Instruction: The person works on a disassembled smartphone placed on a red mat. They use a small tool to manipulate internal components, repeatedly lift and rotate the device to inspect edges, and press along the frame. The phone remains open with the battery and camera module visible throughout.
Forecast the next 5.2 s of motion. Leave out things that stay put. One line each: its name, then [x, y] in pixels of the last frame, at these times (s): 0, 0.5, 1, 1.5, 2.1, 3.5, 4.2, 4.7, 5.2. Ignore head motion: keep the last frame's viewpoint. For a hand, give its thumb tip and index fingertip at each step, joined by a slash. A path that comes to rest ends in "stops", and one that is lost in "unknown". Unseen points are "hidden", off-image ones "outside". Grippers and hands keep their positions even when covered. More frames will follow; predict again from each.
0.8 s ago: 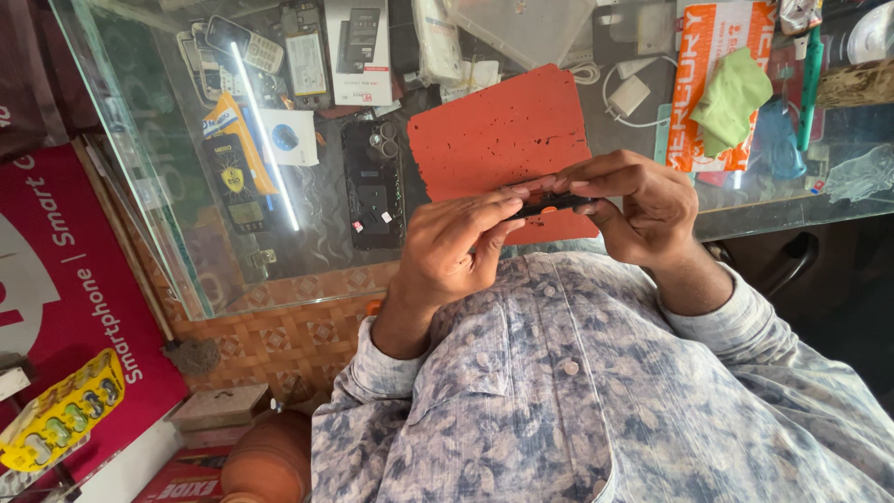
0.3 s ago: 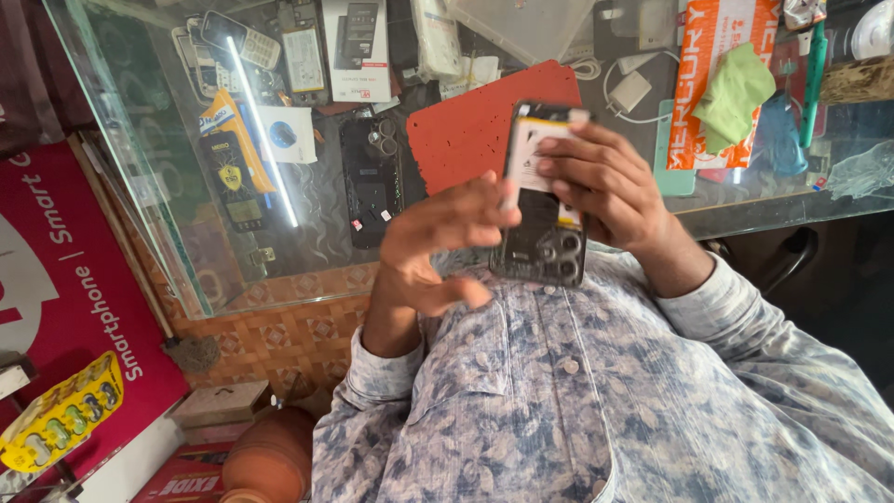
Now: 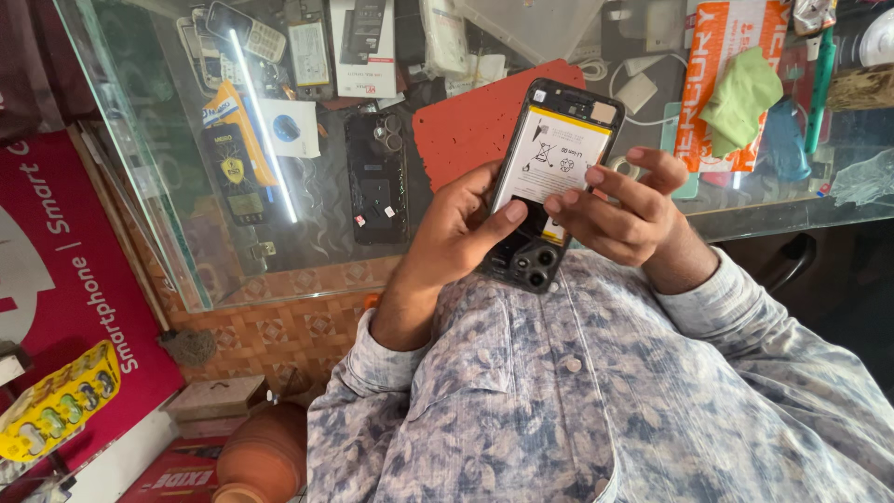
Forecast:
black smartphone with exposed battery: [550, 184] [556, 196] [552, 199] [516, 184] [518, 170] [515, 176] [510, 178] [514, 181] [515, 184]
left hand: [518, 206]/[534, 168] [526, 228]/[538, 189] [524, 235]/[535, 200] [395, 138]/[501, 128] [497, 166]/[489, 151] [462, 136]/[476, 124] [452, 140]/[471, 125] [456, 143]/[474, 127] [458, 142]/[476, 132]
right hand: [555, 206]/[552, 212] [632, 157]/[614, 115] [588, 167]/[592, 153] [561, 181]/[560, 165] [549, 176]/[551, 151] [550, 191]/[545, 158] [547, 189]/[532, 157] stops

